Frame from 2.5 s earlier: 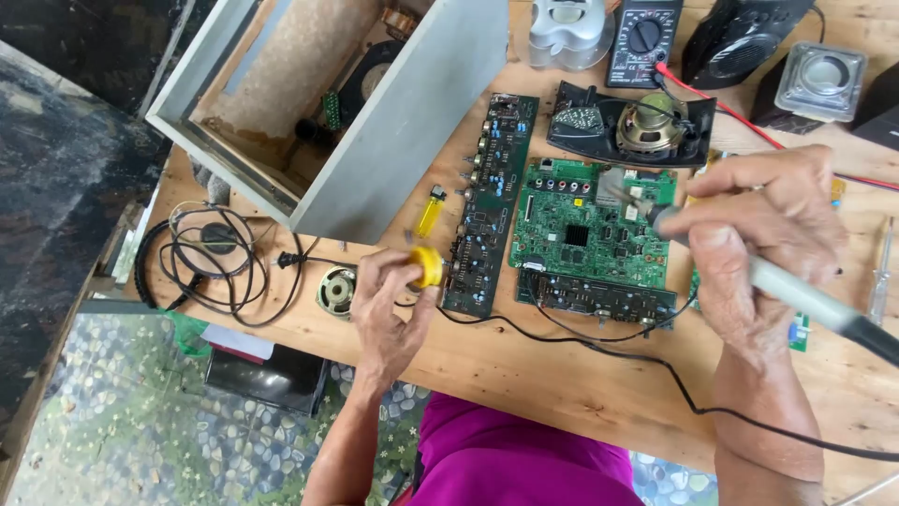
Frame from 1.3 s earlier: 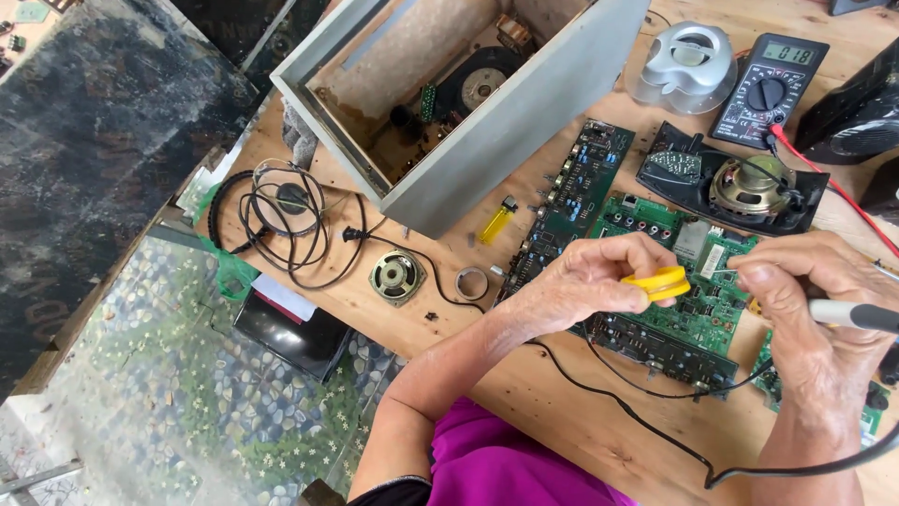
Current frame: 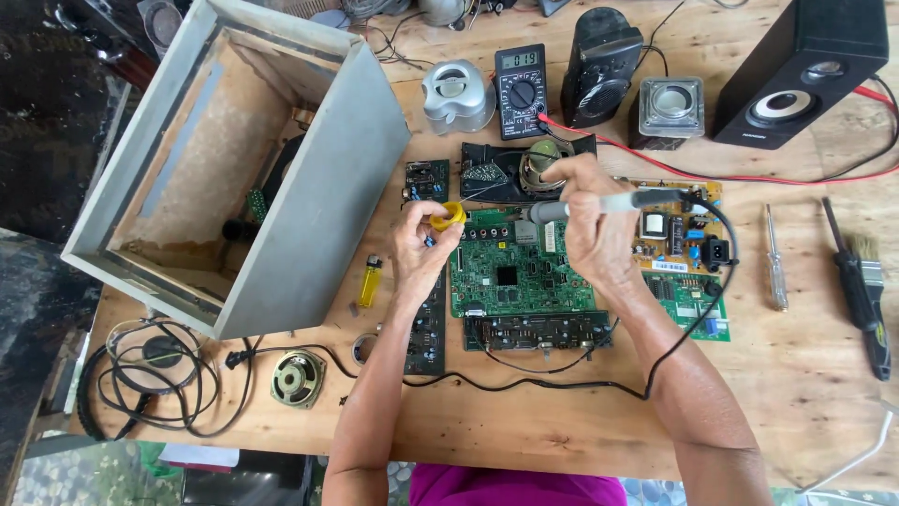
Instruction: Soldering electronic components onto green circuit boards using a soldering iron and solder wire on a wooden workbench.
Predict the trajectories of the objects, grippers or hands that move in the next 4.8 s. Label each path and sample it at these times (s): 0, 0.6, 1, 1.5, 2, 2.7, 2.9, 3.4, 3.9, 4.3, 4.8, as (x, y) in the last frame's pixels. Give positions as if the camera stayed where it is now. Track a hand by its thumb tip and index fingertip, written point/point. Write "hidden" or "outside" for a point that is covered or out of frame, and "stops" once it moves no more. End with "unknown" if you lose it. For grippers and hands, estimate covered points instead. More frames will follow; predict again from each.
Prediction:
yellow solder wire spool: (448, 216) (446, 201) stops
grey corded soldering iron: (597, 205) (576, 173) (584, 169) (581, 168) (577, 167) stops
left hand: (464, 227)/(447, 214) (461, 209)/(444, 194) (458, 211)/(437, 194) (452, 209)/(432, 193) (451, 208)/(430, 191) (449, 206)/(426, 190) (451, 205)/(428, 188) stops
right hand: (586, 188)/(546, 179) (551, 170)/(552, 163) (558, 163)/(557, 159) (557, 162)/(555, 159) (548, 162)/(549, 158) stops

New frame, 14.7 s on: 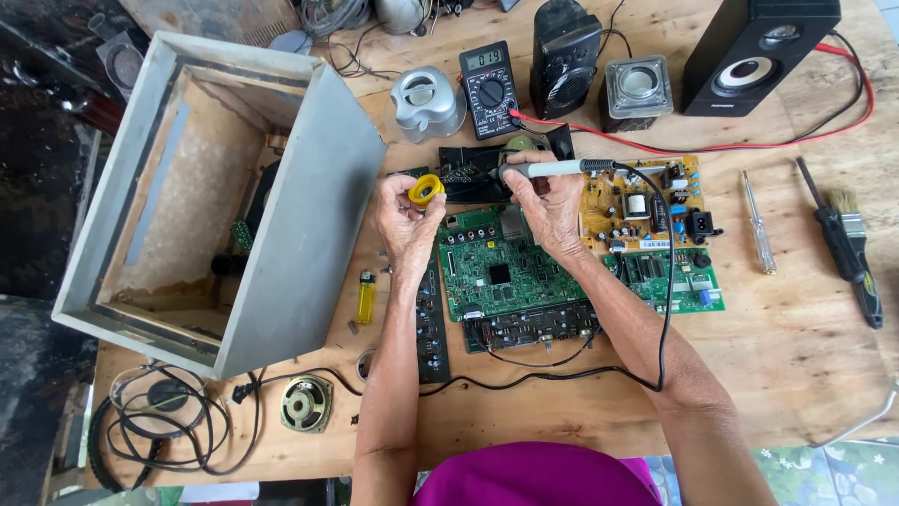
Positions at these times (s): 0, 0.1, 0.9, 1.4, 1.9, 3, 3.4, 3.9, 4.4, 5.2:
left hand: (440, 196)/(413, 180) (438, 195)/(412, 181) (441, 198)/(415, 181) (437, 197)/(413, 182) (442, 199)/(416, 182) (444, 201)/(421, 185) (449, 207)/(430, 193) (453, 201)/(436, 195) (446, 196)/(431, 192) (444, 199)/(428, 195)

